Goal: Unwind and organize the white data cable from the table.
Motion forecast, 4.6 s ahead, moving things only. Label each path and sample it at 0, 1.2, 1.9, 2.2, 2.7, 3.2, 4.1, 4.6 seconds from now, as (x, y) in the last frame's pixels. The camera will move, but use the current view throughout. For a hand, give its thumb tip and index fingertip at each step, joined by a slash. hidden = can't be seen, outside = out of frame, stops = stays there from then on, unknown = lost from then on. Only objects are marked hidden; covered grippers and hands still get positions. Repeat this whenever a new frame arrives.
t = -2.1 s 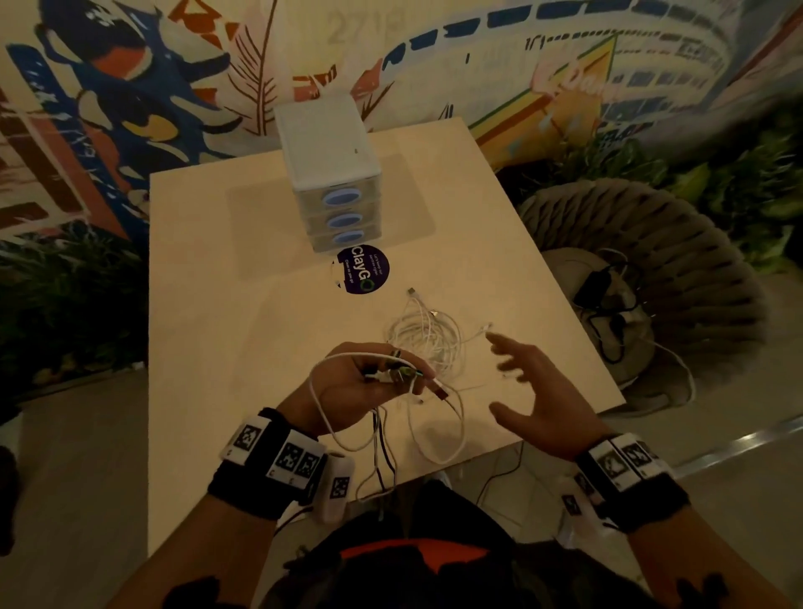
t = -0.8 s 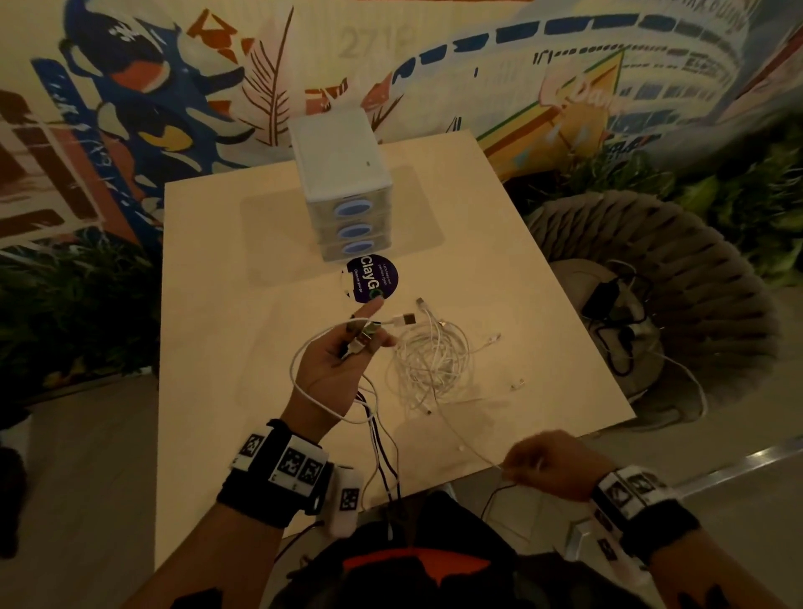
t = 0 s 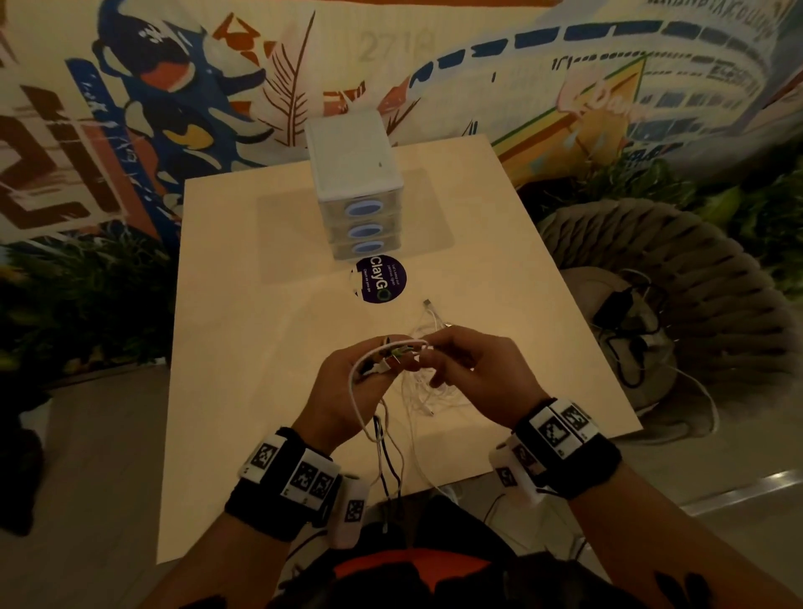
bundle of black and white cables: (379, 367) (386, 349) (358, 366) (351, 367) (350, 381) (359, 395) (353, 393) (400, 379)
left hand: (405, 359)/(414, 343) (419, 336)/(418, 356) (351, 303)/(363, 348) (333, 306)/(347, 346) (346, 317)/(361, 351) (362, 328)/(375, 365) (354, 328)/(361, 364) (428, 348)/(404, 361)
right hand: (426, 356)/(419, 345) (406, 363)/(411, 303) (440, 428)/(455, 459) (469, 493)/(482, 520) (480, 521)/(465, 502) (451, 475)/(440, 432) (523, 590)/(515, 561) (390, 416)/(387, 378)

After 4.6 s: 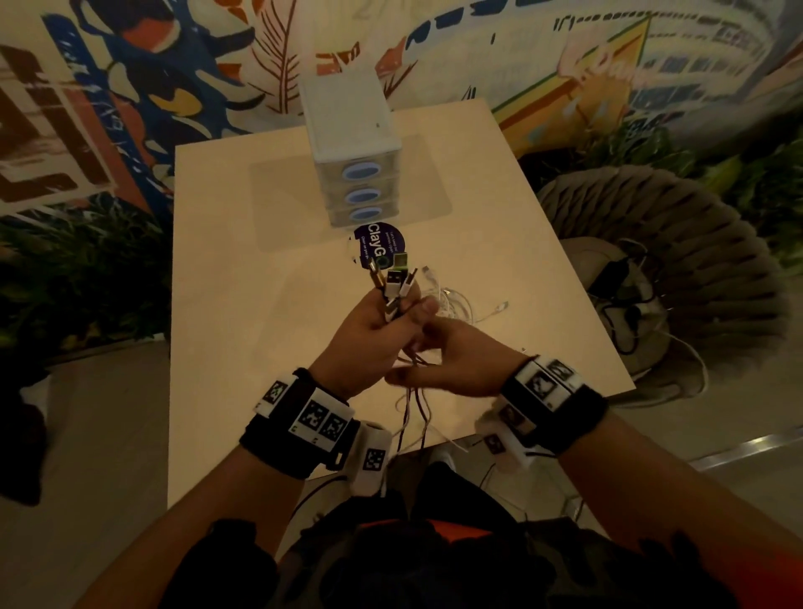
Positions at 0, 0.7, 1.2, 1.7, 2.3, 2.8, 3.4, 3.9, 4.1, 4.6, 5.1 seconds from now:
bundle of black and white cables: (401, 333) (380, 316) (416, 357) (401, 360) (372, 306) (364, 326) (352, 324) (345, 322) (340, 325) (352, 322) (379, 317)
coiled white data cable: (449, 305) (449, 305) (449, 305) (449, 305) (449, 305) (449, 305) (449, 305) (449, 275) (445, 272) (453, 220) (454, 226)
left hand: (429, 301)/(406, 313) (382, 252)/(384, 305) (425, 302)/(417, 316) (402, 311)/(402, 330) (375, 246)/(380, 282) (373, 285)/(400, 303) (363, 273)/(377, 299) (355, 288)/(371, 314) (355, 287)/(369, 320) (368, 288)/(382, 314) (389, 271)/(402, 272)
right hand: (392, 369)/(388, 334) (407, 389)/(411, 378) (373, 265)/(349, 260) (369, 278)/(361, 277) (378, 298)/(358, 326) (379, 328)/(381, 361) (485, 302)/(478, 318) (427, 271)/(446, 273) (428, 277)/(448, 282) (460, 221)/(468, 229) (474, 241)/(476, 235)

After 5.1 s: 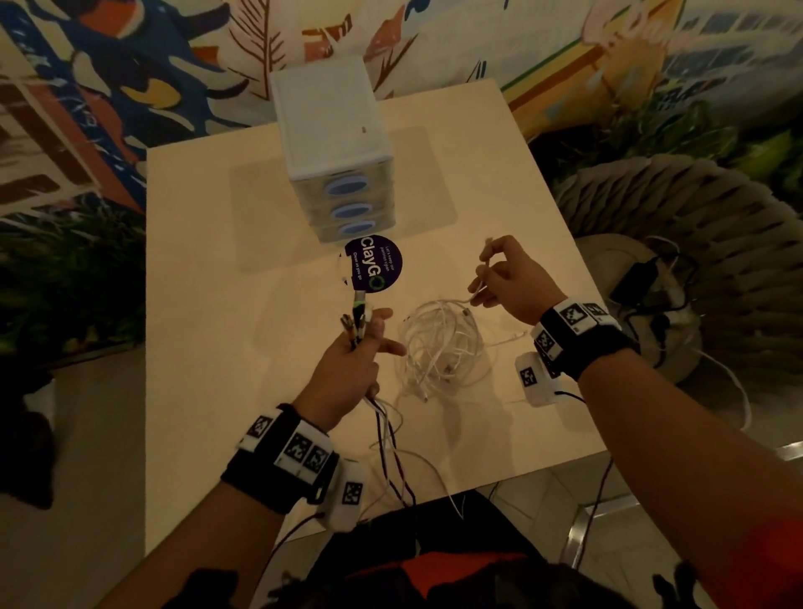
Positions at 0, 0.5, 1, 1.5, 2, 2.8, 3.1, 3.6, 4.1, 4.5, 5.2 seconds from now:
bundle of black and white cables: (366, 370) (372, 364) (378, 357) (402, 357) (390, 350) (392, 348) (387, 347) (377, 350) (361, 357) (354, 364) (386, 356)
coiled white data cable: (440, 345) (442, 342) (439, 329) (432, 331) (432, 338) (434, 336) (439, 336) (427, 334) (415, 338) (415, 337) (435, 339)
left hand: (377, 317)/(394, 314) (384, 314)/(406, 329) (387, 317)/(408, 334) (425, 318)/(433, 343) (413, 309)/(399, 307) (423, 310)/(424, 301) (414, 313)/(420, 307) (406, 312)/(407, 307) (370, 306)/(385, 315) (386, 335)/(375, 325) (399, 308)/(420, 330)
right hand: (481, 268)/(483, 262) (460, 333)/(459, 308) (451, 300)/(454, 299) (451, 303)/(444, 307) (448, 306)/(438, 315) (446, 303)/(449, 297) (470, 290)/(475, 287) (455, 303)/(451, 314) (465, 295)/(482, 299) (479, 311)/(480, 312) (485, 337)/(476, 335)

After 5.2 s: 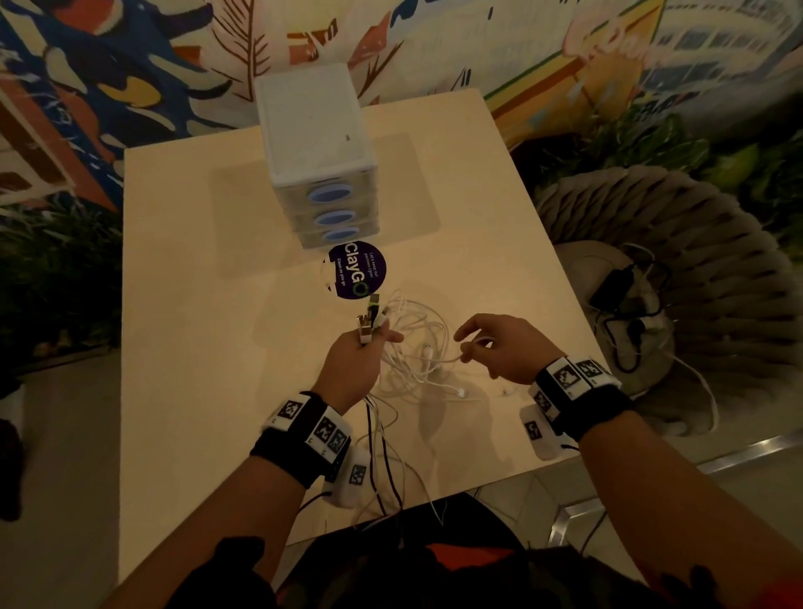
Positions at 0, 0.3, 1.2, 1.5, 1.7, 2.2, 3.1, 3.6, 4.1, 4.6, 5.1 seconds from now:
bundle of black and white cables: (368, 364) (359, 360) (369, 355) (372, 357) (370, 357) (365, 360) (357, 368) (349, 366) (345, 366) (355, 364) (330, 365)
left hand: (381, 316)/(402, 337) (367, 331)/(372, 338) (391, 319)/(394, 336) (402, 321)/(405, 329) (403, 320)/(405, 334) (392, 319)/(396, 320) (382, 330)/(374, 324) (368, 329)/(365, 325) (357, 327)/(354, 329) (374, 329)/(372, 333) (343, 325)/(339, 334)
right hand: (466, 344)/(458, 343) (477, 325)/(462, 327) (460, 332)/(447, 339) (420, 356)/(412, 354) (396, 381)/(404, 349) (407, 334)/(414, 337) (422, 349)/(413, 343) (420, 346)/(424, 340) (460, 330)/(446, 325) (432, 343)/(441, 338) (442, 330)/(435, 338)

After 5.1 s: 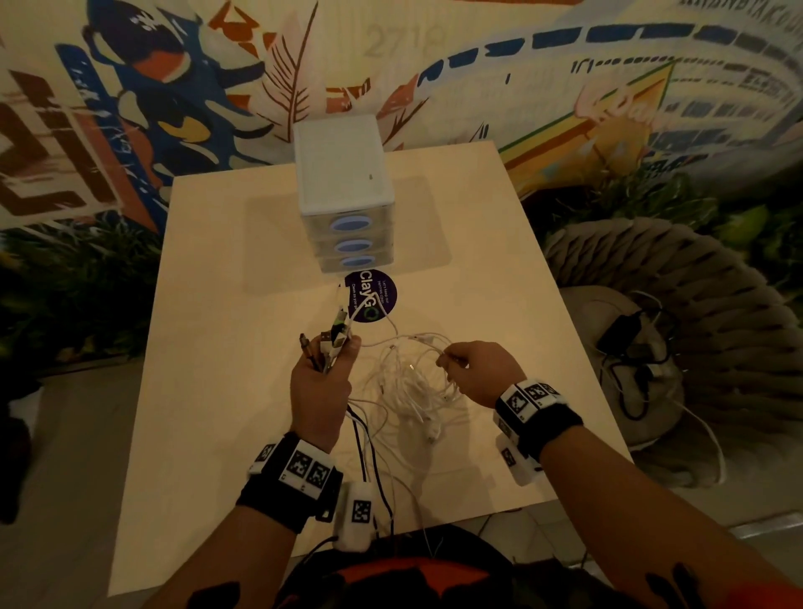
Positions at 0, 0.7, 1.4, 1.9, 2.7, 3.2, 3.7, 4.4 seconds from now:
bundle of black and white cables: (336, 377) (337, 376) (350, 387) (343, 384) (366, 393) (367, 385) (353, 384) (362, 371)
left hand: (352, 341)/(347, 348) (352, 351)/(356, 341) (375, 361)/(383, 352) (353, 348)/(360, 352) (401, 370)/(394, 368) (398, 359)/(377, 377) (377, 345)/(376, 362) (382, 333)/(390, 329)
right hand: (445, 355)/(438, 363) (451, 363)/(457, 338) (399, 338)/(401, 335) (436, 328)/(429, 332) (443, 333)/(436, 324) (397, 373)/(403, 375) (410, 376)/(401, 365) (440, 343)/(429, 343)

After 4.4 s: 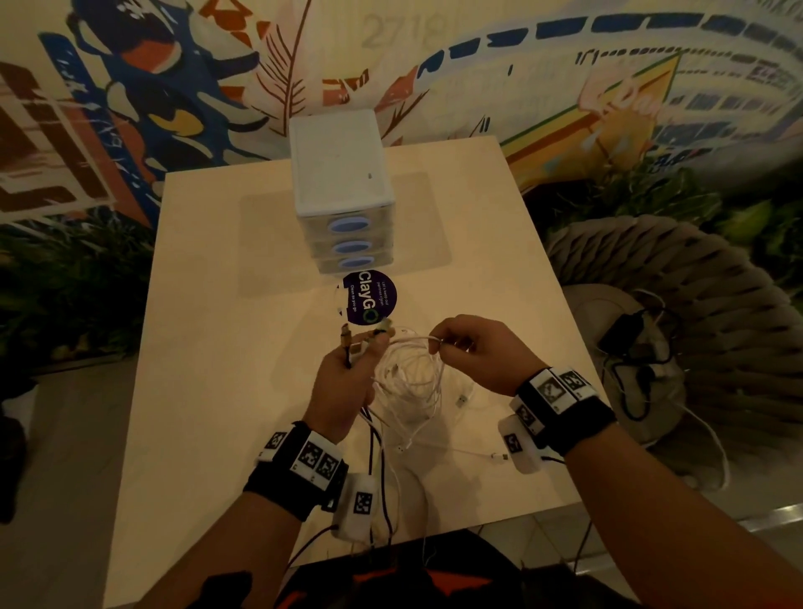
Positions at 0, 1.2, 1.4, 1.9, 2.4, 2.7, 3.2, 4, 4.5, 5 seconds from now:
bundle of black and white cables: (361, 379) (360, 370) (365, 373) (352, 377) (349, 386) (338, 382) (329, 386) (326, 389) (338, 398) (348, 416)
coiled white data cable: (409, 380) (414, 377) (414, 394) (410, 391) (411, 389) (410, 383) (410, 387) (410, 402) (412, 420) (416, 428)
left hand: (382, 340)/(390, 335) (365, 322)/(381, 357) (371, 323)/(388, 363) (382, 356)/(377, 343) (368, 350)/(373, 350) (340, 345)/(360, 345) (328, 344)/(350, 353) (318, 339)/(352, 326) (343, 352)/(369, 343) (364, 367)/(374, 375)
right hand: (443, 351)/(431, 352) (418, 354)/(427, 330) (387, 378)/(392, 365) (419, 341)/(417, 347) (430, 333)/(429, 339) (455, 317)/(449, 324) (462, 316)/(458, 324) (407, 347)/(416, 353) (374, 392)/(375, 402) (372, 379)/(369, 378)

